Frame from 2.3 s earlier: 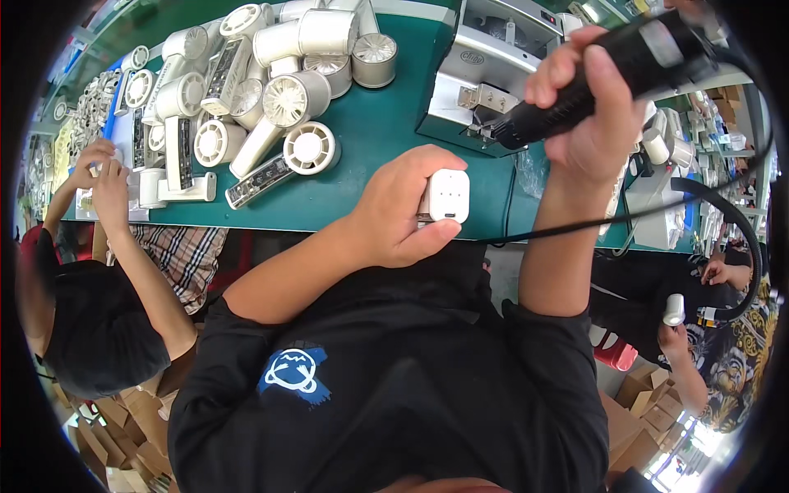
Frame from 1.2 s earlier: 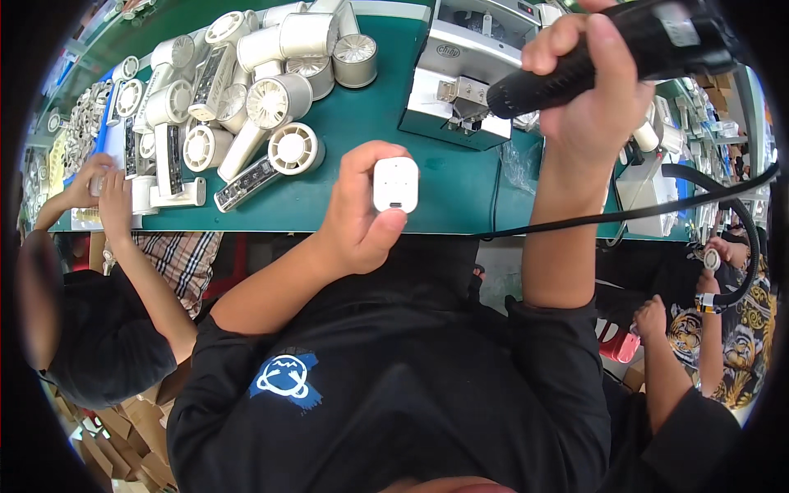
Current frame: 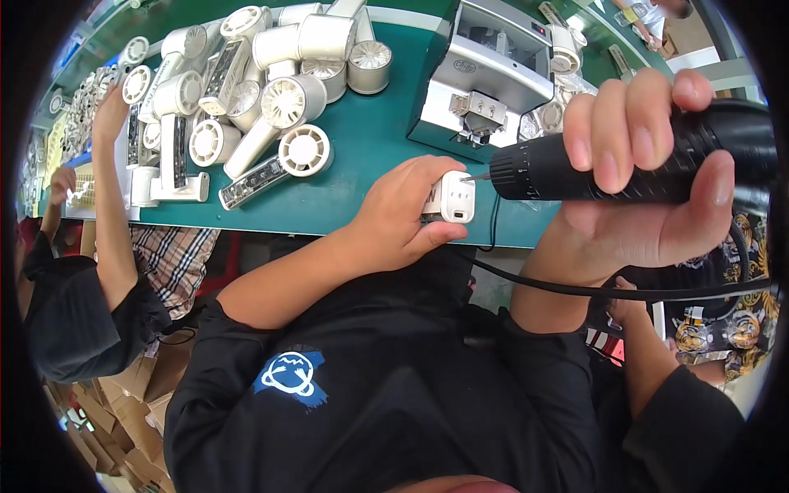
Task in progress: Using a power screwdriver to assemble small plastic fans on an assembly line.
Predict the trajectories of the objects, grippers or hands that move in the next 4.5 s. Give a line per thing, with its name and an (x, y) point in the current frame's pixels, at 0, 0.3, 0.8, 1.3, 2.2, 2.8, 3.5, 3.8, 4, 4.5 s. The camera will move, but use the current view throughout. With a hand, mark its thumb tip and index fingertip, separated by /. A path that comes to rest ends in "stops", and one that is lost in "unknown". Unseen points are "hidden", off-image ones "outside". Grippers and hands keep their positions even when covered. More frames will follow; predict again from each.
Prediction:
black power screwdriver: (641, 160) (641, 157) (706, 185) outside outside outside outside outside outside (580, 34)
white handheld fan: (451, 197) (443, 196) (429, 218) hidden hidden hidden outside stops
white handheld fan: hidden hidden hidden (591, 23) (603, 28) (497, 206) (445, 186) (451, 182) (451, 197) (438, 182)
white plastic end cap: hidden hidden hidden hidden hidden hidden hidden (482, 163) (464, 198) (442, 179)
left hand: (466, 236)/(458, 172) (461, 234)/(451, 167) (450, 258)/(453, 179) outside outside (465, 213)/(468, 138) (453, 218)/(459, 159) (468, 196)/(486, 164) (455, 219)/(488, 161) (441, 213)/(457, 167)
right hand: (746, 224)/(692, 59) (732, 230)/(682, 65) (734, 254)/(708, 90) (626, 121)/(623, 107) (623, 63)/(620, 46) (538, 229)/(523, 195) (591, 88)/(589, 80) (501, 168)/(487, 157) (462, 197)/(443, 157) (545, 1)/outside

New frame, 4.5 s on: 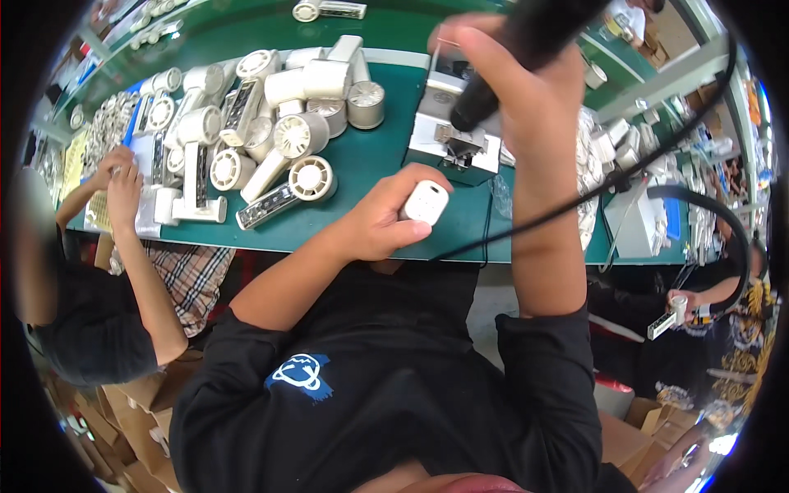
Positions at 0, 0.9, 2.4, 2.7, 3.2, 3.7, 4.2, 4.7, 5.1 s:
black power screwdriver: (524, 52) (609, 111) (543, 94) (601, 134) (575, 106) (547, 92) (548, 116) (468, 86) (473, 82)
white handheld fan: (424, 203) (433, 196) (418, 186) (430, 186) (437, 188) (415, 188) (434, 191) (442, 198) (444, 201)
white plastic end cap: (428, 201) (439, 195) (422, 184) (435, 184) (444, 186) (418, 185) (439, 188) (448, 194) (449, 196)
left hand: (428, 231)/(442, 190) (437, 217)/(444, 168) (429, 212)/(423, 158) (442, 211)/(436, 159) (451, 222)/(442, 158) (422, 214)/(418, 157) (445, 224)/(437, 163) (453, 230)/(446, 166) (453, 234)/(447, 168)
right hand: (489, 29)/outside (646, 114)/(583, 23) (503, 86)/(507, 69) (689, 141)/(617, 43) (608, 112)/(530, 28) (500, 83)/(509, 69) (675, 154)/(574, 22) (654, 222)/(591, 54) (660, 217)/(603, 70)

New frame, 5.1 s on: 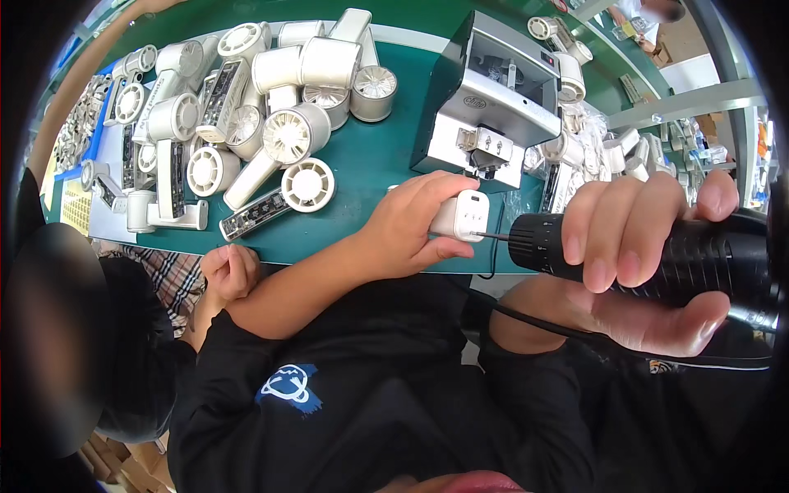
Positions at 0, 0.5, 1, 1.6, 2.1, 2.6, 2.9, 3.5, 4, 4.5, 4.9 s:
black power screwdriver: (660, 253) (668, 259) (692, 184) (518, 7) (518, 7) (518, 7) (518, 7) (518, 7) (518, 7) (518, 7) (552, 51)
white handheld fan: (461, 216) (457, 210) outside outside outside stops
white handheld fan: hidden hidden hidden (536, 36) (568, 45) (598, 240) (480, 229) (422, 211) (439, 220) (435, 215) (430, 214)
white plastic end cap: hidden hidden hidden hidden hidden hidden hidden (562, 110) (506, 212) (441, 212) (432, 212)
left hand: (471, 257)/(472, 184) (471, 252)/(471, 184) outside outside unknown
right hand: (705, 347)/(716, 192) (699, 316)/(684, 164) (685, 218)/(668, 116) (558, 61)/(560, 58) (589, 37)/(599, 31) (630, 239)/(645, 195) (517, 256)/(522, 201) (569, 105)/(569, 106) (527, 205)/(517, 194) (451, 200)/(461, 195) (561, 23)/(586, 10)

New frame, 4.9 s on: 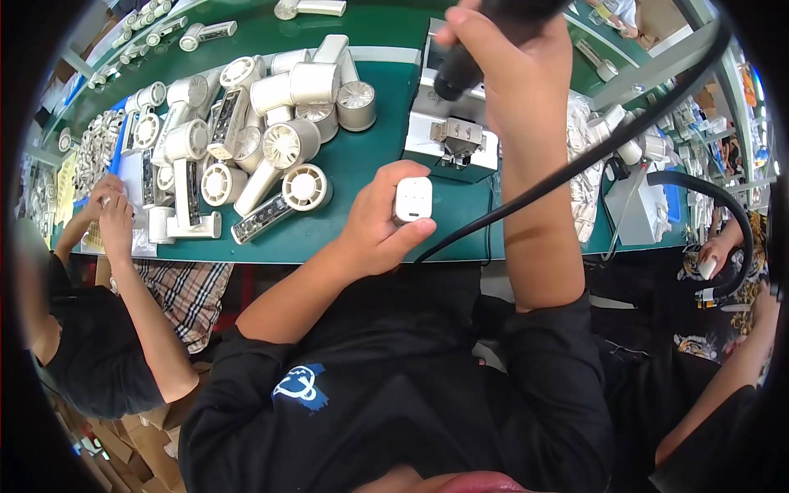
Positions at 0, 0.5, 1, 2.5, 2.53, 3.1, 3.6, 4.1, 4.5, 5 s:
black power screwdriver: (493, 35) (532, 87) (600, 125) (576, 96) (571, 92) (670, 90) (551, 6) stops
white handheld fan: (413, 201) (416, 195) (429, 195) (442, 199) (441, 199) (458, 17) (367, 13) (356, 10) (343, 6) outside
white handheld fan: hidden hidden hidden hidden hidden (486, 14) (486, 14) (458, 7) outside (360, 187)
white plastic end cap: (414, 198) (417, 192) (431, 192) (444, 196) (443, 196) hidden hidden hidden hidden hidden
white plastic end cap: hidden hidden hidden hidden hidden hidden hidden hidden (570, 80) (581, 153)
left hand: (432, 222)/(420, 173) (442, 221)/(422, 164) (450, 219)/(436, 165) (460, 234)/(442, 173) (460, 235)/(441, 174) (504, 59)/outside (357, 21)/(356, 11) outside outside (404, 188)/(386, 132)
right hand: (480, 5)/outside (487, 90)/(499, 65) (632, 113)/(589, 37) (595, 92)/(570, 29) (590, 89)/(565, 27) (639, 96)/(633, 46) (600, 103)/(597, 91) (524, 121)/(519, 107) (574, 84)/(574, 81) (588, 147)/(592, 130)

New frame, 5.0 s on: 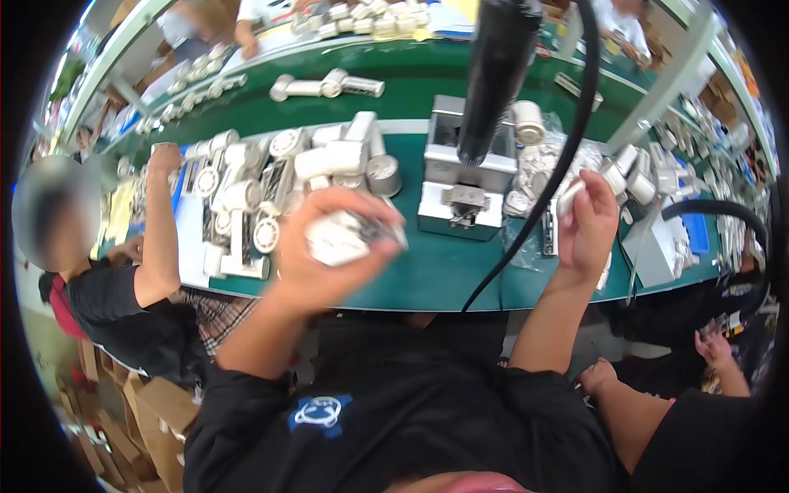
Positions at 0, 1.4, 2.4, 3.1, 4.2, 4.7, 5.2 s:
black power screwdriver: (496, 74) (496, 74) (507, 142) (497, 179) (516, 139) (538, 197) (465, 195)
white handheld fan: (351, 234) (417, 249) (436, 251) (449, 252) (433, 255) (446, 260) (457, 259)
white plastic end cap: (571, 197) (421, 246) (436, 249) (448, 250) (432, 252) (445, 259) (455, 255)
left hand: (397, 239)/(377, 198) (416, 258)/(425, 218) (446, 275)/(440, 226) (464, 280)/(453, 226) (438, 274)/(441, 232) (454, 287)/(449, 236) (465, 282)/(463, 233)
right hand: (576, 190)/(579, 173) (451, 217)/(468, 195) (487, 131)/(492, 128) (562, 172)/(496, 111) (501, 132)/(504, 115) (589, 188)/(544, 128) (545, 194)/(487, 130)

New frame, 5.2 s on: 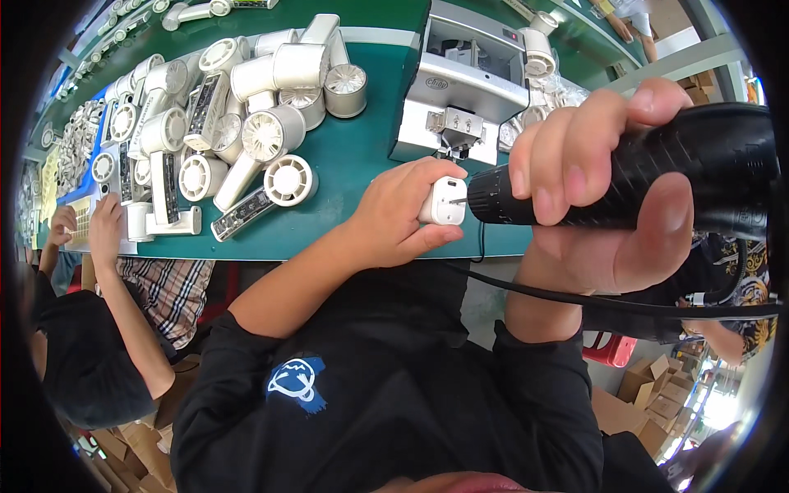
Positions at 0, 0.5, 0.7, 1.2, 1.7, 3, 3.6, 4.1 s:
black power screwdriver: (629, 176) (582, 82) (574, 90) (643, 212) (662, 229) (707, 215) hidden hidden
white handheld fan: (443, 201) (405, 190) (413, 190) (433, 191) (433, 191) (234, 186) hidden hidden
white plastic end cap: (449, 200) (408, 190) (417, 191) (440, 193) (441, 192) hidden hidden hidden
left hand: (461, 234)/(458, 173) (427, 224)/(416, 158) (433, 225)/(423, 157) (457, 227)/(448, 163) (458, 230)/(451, 165) outside unknown
right hand: (697, 203)/(631, 74) (547, 49)/(550, 26) (515, 67)/(518, 49) (734, 215)/(682, 69) (675, 212)/(616, 65) (654, 141)/(632, 62) (552, 263)/(476, 300) (568, 20)/(594, 1)

